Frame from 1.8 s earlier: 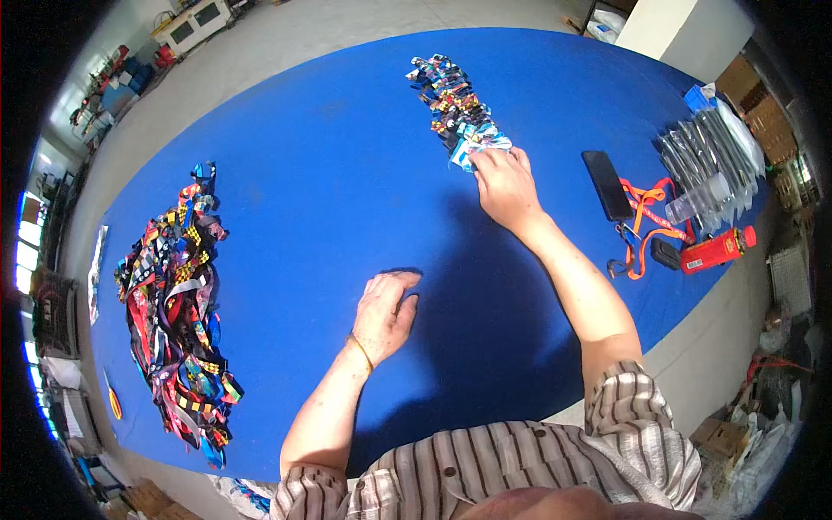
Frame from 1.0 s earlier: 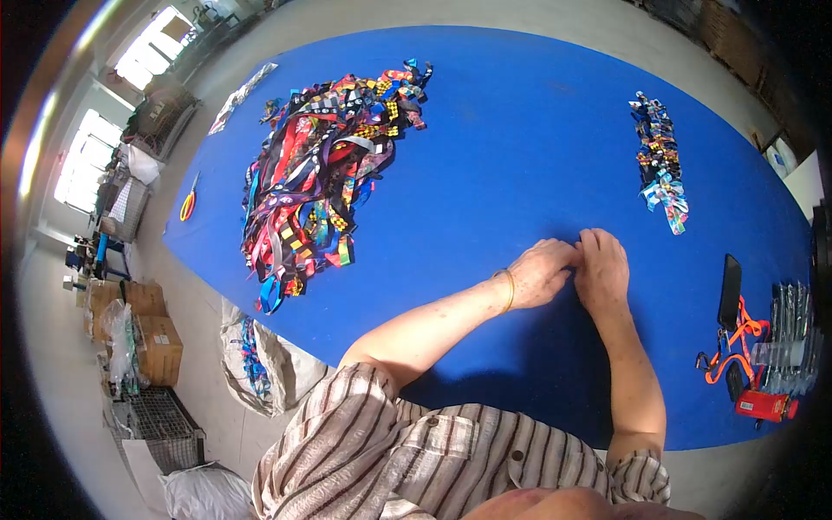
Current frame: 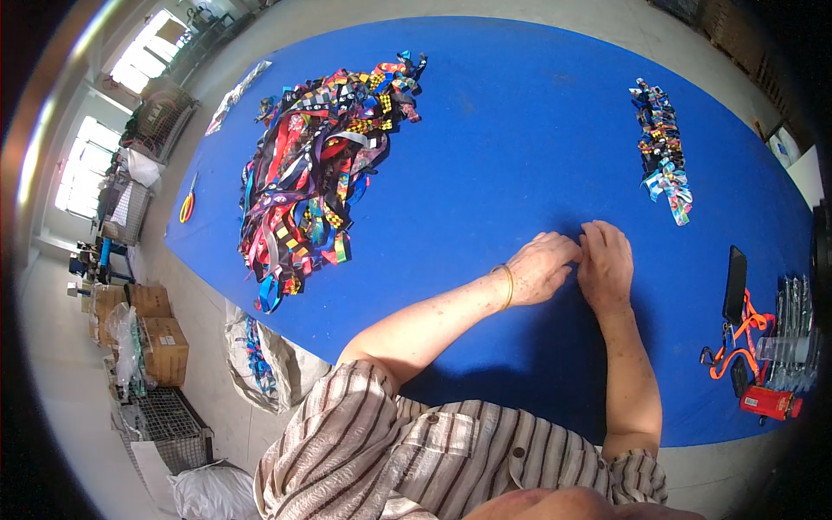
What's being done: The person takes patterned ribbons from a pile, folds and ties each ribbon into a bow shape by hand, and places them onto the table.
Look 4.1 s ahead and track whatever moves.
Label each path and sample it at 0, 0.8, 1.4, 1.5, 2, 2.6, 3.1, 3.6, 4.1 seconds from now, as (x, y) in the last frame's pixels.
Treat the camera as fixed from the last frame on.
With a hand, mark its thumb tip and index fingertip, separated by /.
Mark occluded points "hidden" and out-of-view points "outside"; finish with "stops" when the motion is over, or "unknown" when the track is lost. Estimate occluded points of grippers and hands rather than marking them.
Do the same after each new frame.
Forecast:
left hand: (565, 270)/(577, 258) (565, 270)/(577, 258) (569, 263)/(577, 218) (569, 250)/(567, 208) (555, 224)/(558, 200) (554, 225)/(555, 202) (556, 224)/(555, 204) (560, 228)/(563, 215) (565, 240)/(569, 224)
right hand: (586, 239)/(589, 226) (587, 241)/(590, 226) (589, 239)/(589, 203) (585, 242)/(580, 208) (567, 252)/(556, 223) (565, 253)/(554, 226) (566, 253)/(553, 224) (572, 251)/(567, 233) (572, 246)/(576, 245)

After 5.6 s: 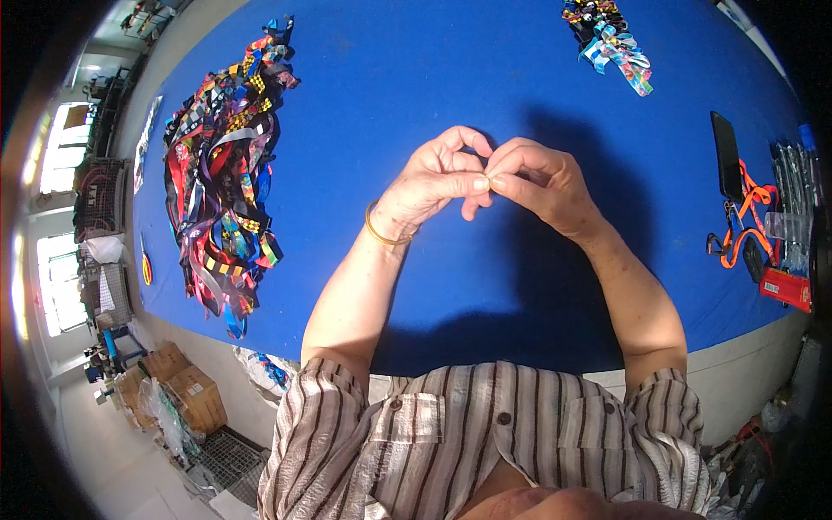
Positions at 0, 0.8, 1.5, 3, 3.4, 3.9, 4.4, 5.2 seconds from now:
white and light blue patterned ribbon: hidden hidden hidden hidden (234, 140) (262, 133) (381, 193) (424, 173)
left hand: (483, 176)/(488, 149) (484, 182)/(488, 150) (487, 179)/(491, 151) (234, 128)/(247, 131) (230, 145)/(220, 140) (265, 125)/(273, 138) (493, 174)/(484, 183) unknown
right hand: (498, 185)/(497, 187) (495, 193)/(500, 193) (504, 186)/(503, 189) (494, 178)/(487, 175) (495, 180)/(489, 177) (492, 179)/(486, 172) (500, 178)/(503, 171) (518, 156)/(522, 160)

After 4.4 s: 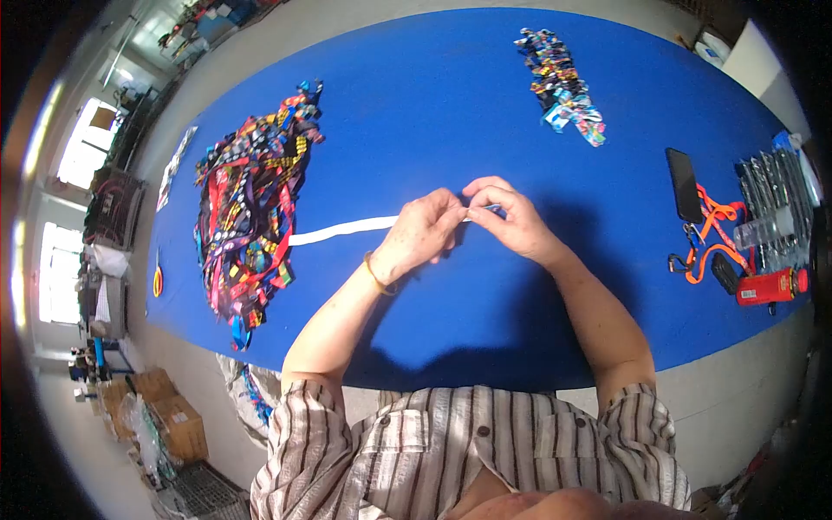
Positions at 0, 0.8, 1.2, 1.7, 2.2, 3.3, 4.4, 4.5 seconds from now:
white and light blue patterned ribbon: (383, 222) (416, 211) (409, 213) (413, 210) (412, 210) (454, 186) (476, 185) (477, 183)
left hand: (465, 210)/(459, 218) (246, 427)/(184, 364) (187, 469)/(145, 429) (350, 407)/(355, 351) (373, 395)/(386, 361) (465, 191)/(460, 180) (468, 190)/(465, 171) (471, 197)/(471, 178)
right hand: (471, 214)/(474, 210) (486, 199)/(490, 202) (484, 199)/(488, 202) (481, 202)/(487, 203) (482, 201)/(488, 201) (537, 157)/(531, 165) (498, 185)/(487, 201) (501, 182)/(485, 197)

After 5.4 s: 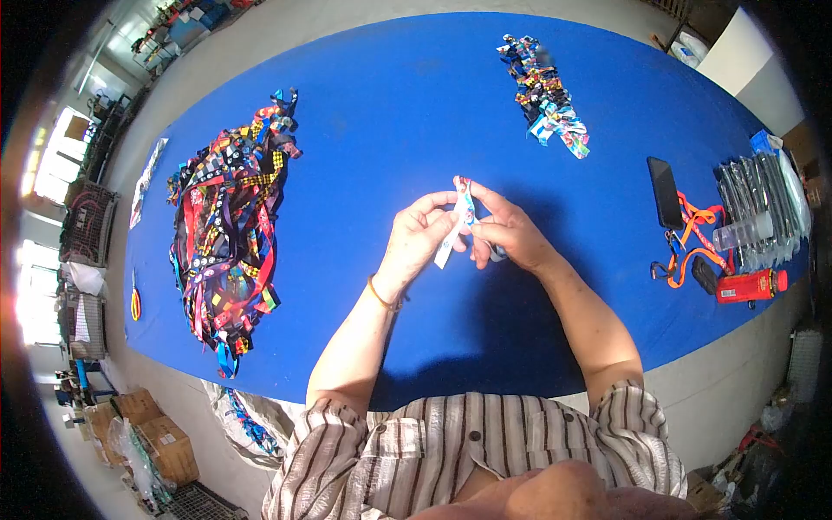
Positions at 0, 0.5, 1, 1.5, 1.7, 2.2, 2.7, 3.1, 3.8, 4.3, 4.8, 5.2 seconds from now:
white and light blue patterned ribbon: (463, 208) (458, 213) (472, 231) (447, 214) (441, 211) (437, 209) (442, 214) (462, 218) stops
left hand: (453, 213)/(460, 199) (456, 211)/(459, 212) (472, 227)/(471, 230) (438, 203)/(444, 206) (427, 195)/(433, 202) (416, 191)/(422, 200) (424, 193)/(432, 202) (446, 210)/(456, 215) (450, 206)/(457, 223) (451, 207)/(455, 226) (449, 204)/(454, 211) (453, 209)/(451, 214)
right hand: (476, 228)/(460, 183) (474, 238)/(454, 195) (473, 211)/(472, 209) (453, 241)/(454, 226) (455, 246)/(458, 237) (471, 220)/(474, 201) (472, 214)/(466, 213) (475, 208)/(472, 208) (474, 211)/(466, 206) (470, 218)/(461, 204) (478, 210)/(475, 193) (478, 204)/(473, 199)

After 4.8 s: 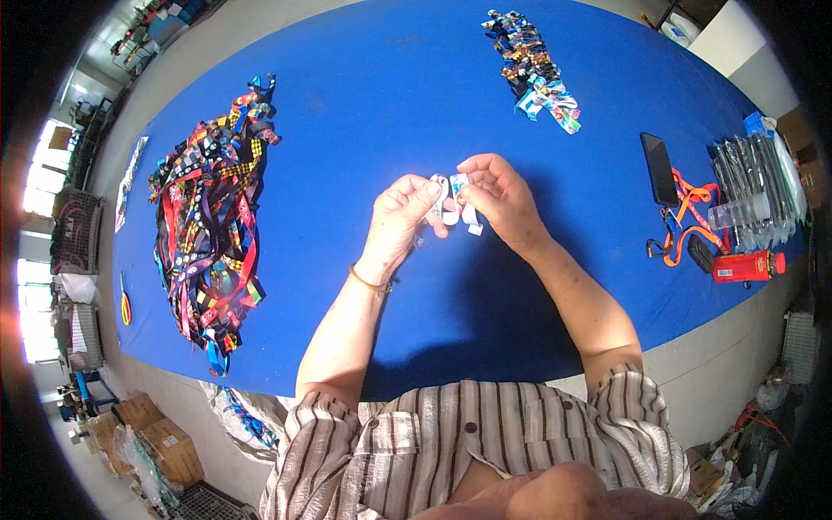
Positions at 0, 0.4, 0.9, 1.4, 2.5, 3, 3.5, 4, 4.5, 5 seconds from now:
left hand: (434, 183)/(439, 190) (438, 188)/(437, 193) (444, 193)/(449, 188) (439, 185)/(441, 184) (427, 179)/(430, 188) (448, 197)/(445, 198) (460, 204)/(453, 204) (435, 190)/(432, 193) (449, 211)/(432, 210) (454, 209)/(436, 210)
right hand: (465, 188)/(462, 171) (465, 182)/(459, 177) (461, 186)/(460, 178) (454, 194)/(456, 190) (460, 187)/(458, 191) (457, 200)/(458, 207) (458, 190)/(456, 203) (459, 206)/(456, 198) (461, 214)/(457, 188) (462, 212)/(458, 188)

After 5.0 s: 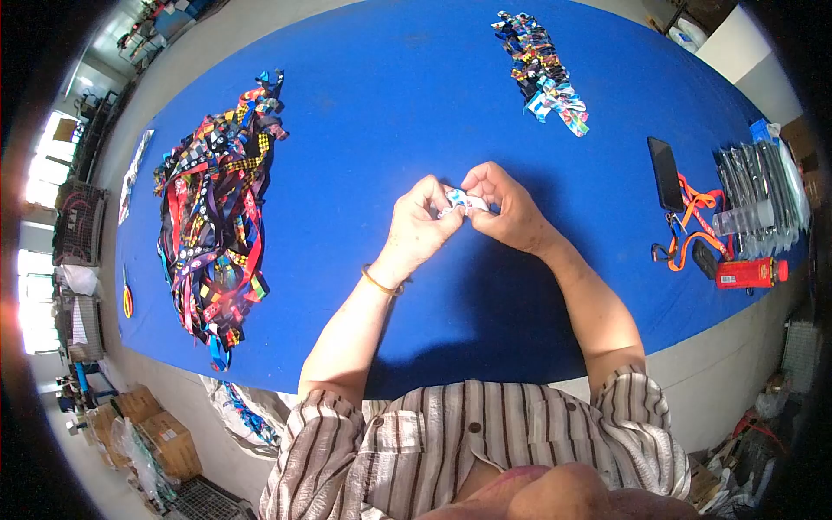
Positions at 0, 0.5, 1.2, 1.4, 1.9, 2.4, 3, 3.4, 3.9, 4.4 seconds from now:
white and light blue patterned ribbon: (460, 200) (464, 198) (476, 212) (477, 211) (473, 195) (465, 175) (455, 200) stops
left hand: (463, 209)/(445, 209) (459, 202)/(447, 206) (466, 220)/(465, 215) (468, 220)/(467, 216) (469, 209)/(464, 204) (457, 196)/(465, 180) (463, 198)/(457, 181) (459, 196)/(456, 183) (463, 197)/(457, 181) (452, 187)/(452, 180)
right hand: (470, 212)/(467, 187) (465, 208)/(465, 189) (474, 196)/(472, 207) (476, 200)/(475, 207) (482, 177)/(481, 180) (485, 174)/(485, 172) (473, 186)/(473, 187) (476, 193)/(471, 191) (485, 176)/(487, 173) (472, 189)/(474, 190)

